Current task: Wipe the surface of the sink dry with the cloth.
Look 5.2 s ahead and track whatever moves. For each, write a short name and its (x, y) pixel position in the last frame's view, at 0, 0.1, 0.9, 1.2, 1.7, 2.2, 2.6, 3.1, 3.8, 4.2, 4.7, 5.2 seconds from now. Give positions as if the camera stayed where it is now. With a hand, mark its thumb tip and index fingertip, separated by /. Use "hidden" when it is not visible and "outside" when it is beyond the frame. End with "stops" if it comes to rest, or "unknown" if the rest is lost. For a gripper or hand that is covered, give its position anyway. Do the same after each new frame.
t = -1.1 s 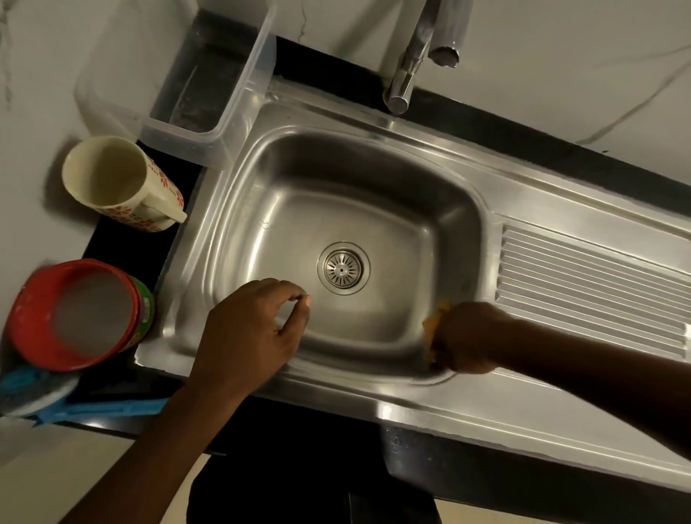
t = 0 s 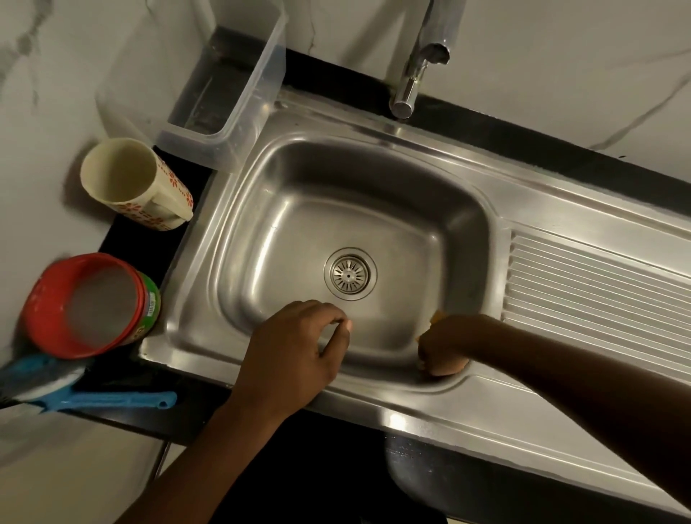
orange cloth: (435, 324) (426, 365) (408, 182) (280, 154) (264, 200) (298, 276) (403, 231) (285, 229) (355, 330) (389, 262) (386, 312) (379, 320)
left hand: (344, 323)/(343, 323) (343, 318)/(341, 319) (293, 297)/(296, 297) (288, 293)/(291, 292) (293, 297)/(296, 295) (278, 299)/(281, 299) (269, 302)/(270, 302) (274, 301)/(275, 300) (295, 301)/(299, 303) (277, 298)/(280, 300) (283, 307)/(287, 310) (277, 315)/(280, 315)
right hand: (422, 366)/(435, 360) (420, 367)/(437, 367) (427, 153)/(425, 159) (279, 161)/(283, 151) (272, 198)/(263, 201) (316, 268)/(311, 279) (383, 243)/(398, 224) (277, 255)/(278, 223) (361, 344)/(353, 313) (383, 278)/(403, 242) (381, 330)/(407, 317) (380, 315)/(390, 302)

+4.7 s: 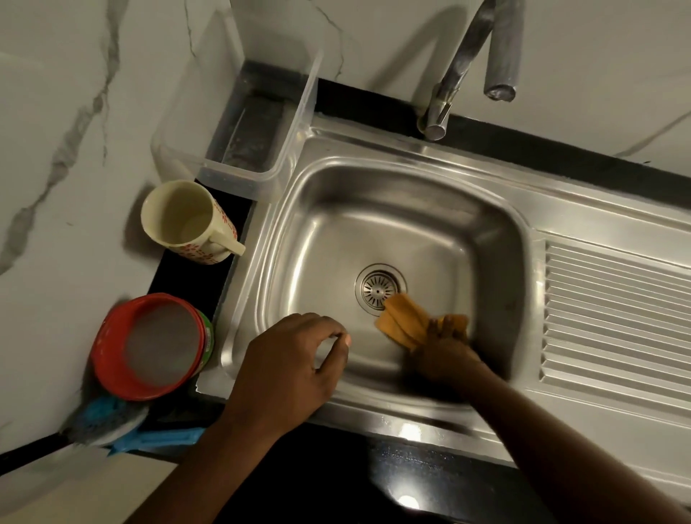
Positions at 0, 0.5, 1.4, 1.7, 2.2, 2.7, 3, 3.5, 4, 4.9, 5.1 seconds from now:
orange cloth: (419, 326) (413, 335) (434, 336) (470, 366) (345, 317) (264, 69) (224, 51) (234, 120) (239, 124) (260, 121) (260, 121)
left hand: (343, 336)/(345, 338) (338, 345)/(338, 344) (416, 329)/(378, 304) (440, 339)/(400, 290) (321, 249)/(299, 204) (189, 185)/(185, 163) (203, 202)/(191, 175) (180, 210)/(178, 198) (163, 236)/(179, 215) outside outside
right hand: (417, 345)/(439, 330) (415, 330)/(422, 316) (457, 344)/(442, 290) (494, 335)/(465, 272) (383, 306)/(356, 207) (289, 62)/(283, 4) (240, 35)/(241, 7) (239, 89)/(255, 100) (230, 58)/(246, 73) outside outside

